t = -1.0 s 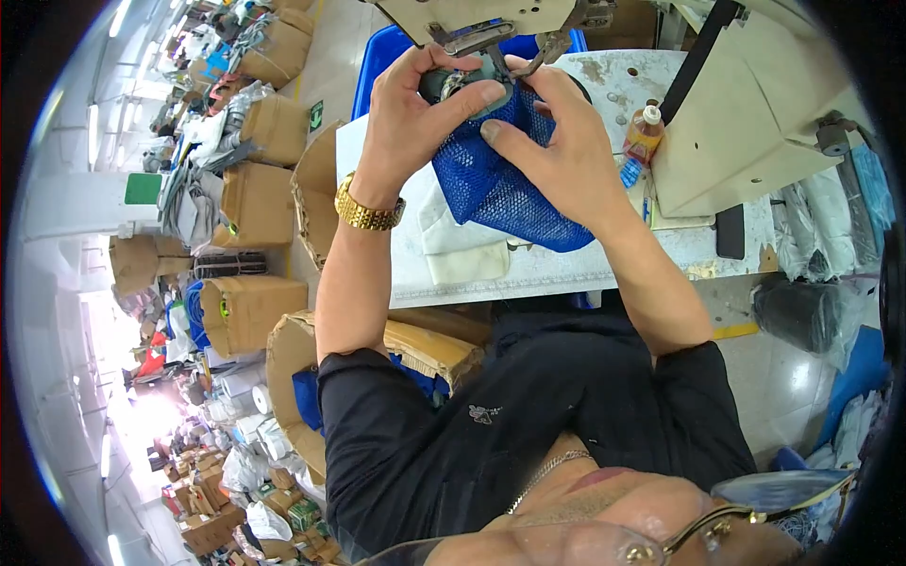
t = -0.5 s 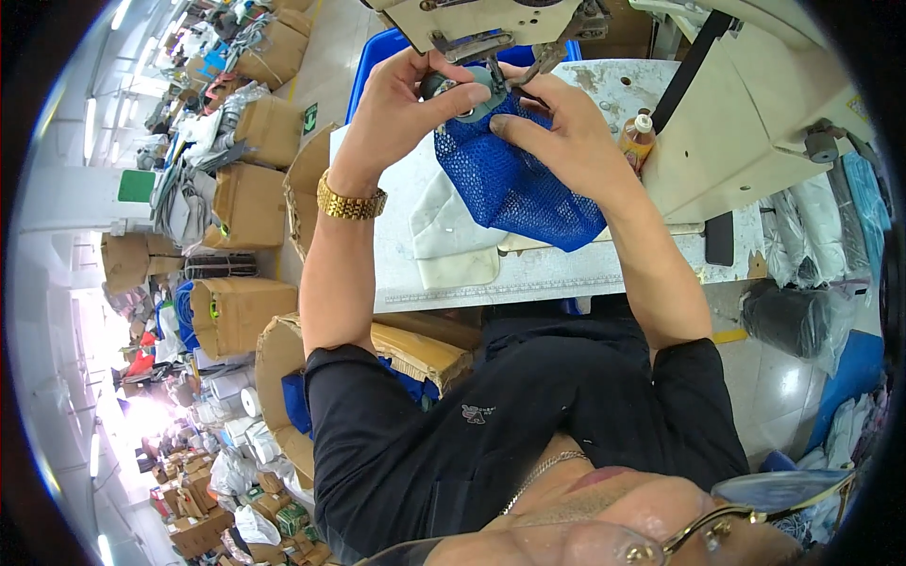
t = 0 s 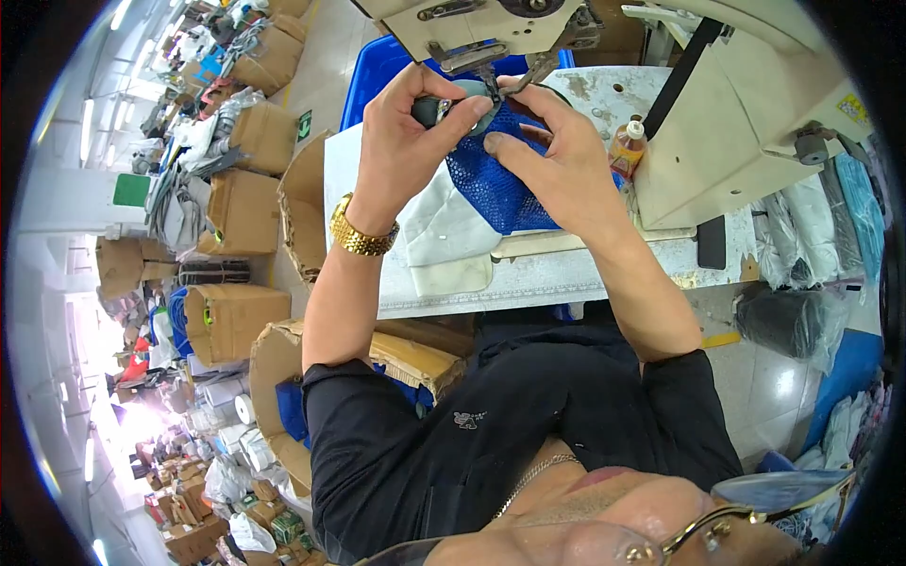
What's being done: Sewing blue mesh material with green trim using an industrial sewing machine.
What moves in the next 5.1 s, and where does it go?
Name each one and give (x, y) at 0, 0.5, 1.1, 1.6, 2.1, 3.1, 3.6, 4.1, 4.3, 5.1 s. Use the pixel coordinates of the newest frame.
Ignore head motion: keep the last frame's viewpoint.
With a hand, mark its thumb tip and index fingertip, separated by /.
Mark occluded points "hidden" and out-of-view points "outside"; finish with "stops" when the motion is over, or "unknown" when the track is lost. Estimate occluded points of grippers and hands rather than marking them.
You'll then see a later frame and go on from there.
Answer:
blue mesh pouch with green trim: (498, 156) (502, 150) (507, 140) (507, 133) (510, 130) (521, 121) (531, 114) (537, 105) (539, 98) (575, 117)
left hand: (483, 105)/(456, 100) (464, 114)/(458, 103) (469, 103)/(459, 96) (466, 97)/(467, 85) (477, 101)/(463, 92) (463, 137)/(481, 119) (461, 130)/(478, 110) (487, 142)/(502, 122) (482, 139)/(495, 121) (480, 130)/(480, 105)
right hand: (493, 138)/(503, 90) (507, 124)/(509, 103) (512, 101)/(508, 87) (518, 90)/(506, 76) (539, 110)/(533, 75) (557, 162)/(525, 150) (557, 159)/(527, 145) (566, 152)/(542, 139) (584, 130)/(557, 119) (583, 187)/(569, 168)

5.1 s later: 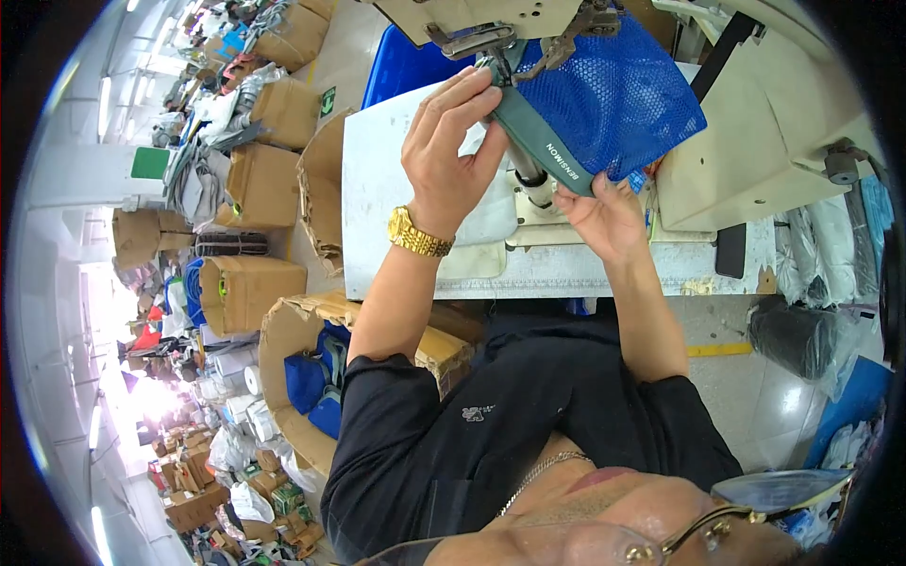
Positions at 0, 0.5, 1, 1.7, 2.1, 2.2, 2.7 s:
blue mesh pouch with green trim: (597, 108) (600, 127) (599, 123) (595, 131) (594, 123) stops
right hand: (603, 181)/(590, 160) (571, 220)/(562, 200) (681, 188)/(703, 137) (648, 185)/(648, 150) (648, 176)/(648, 140) (647, 171)/(647, 136) (640, 158)/(639, 119)

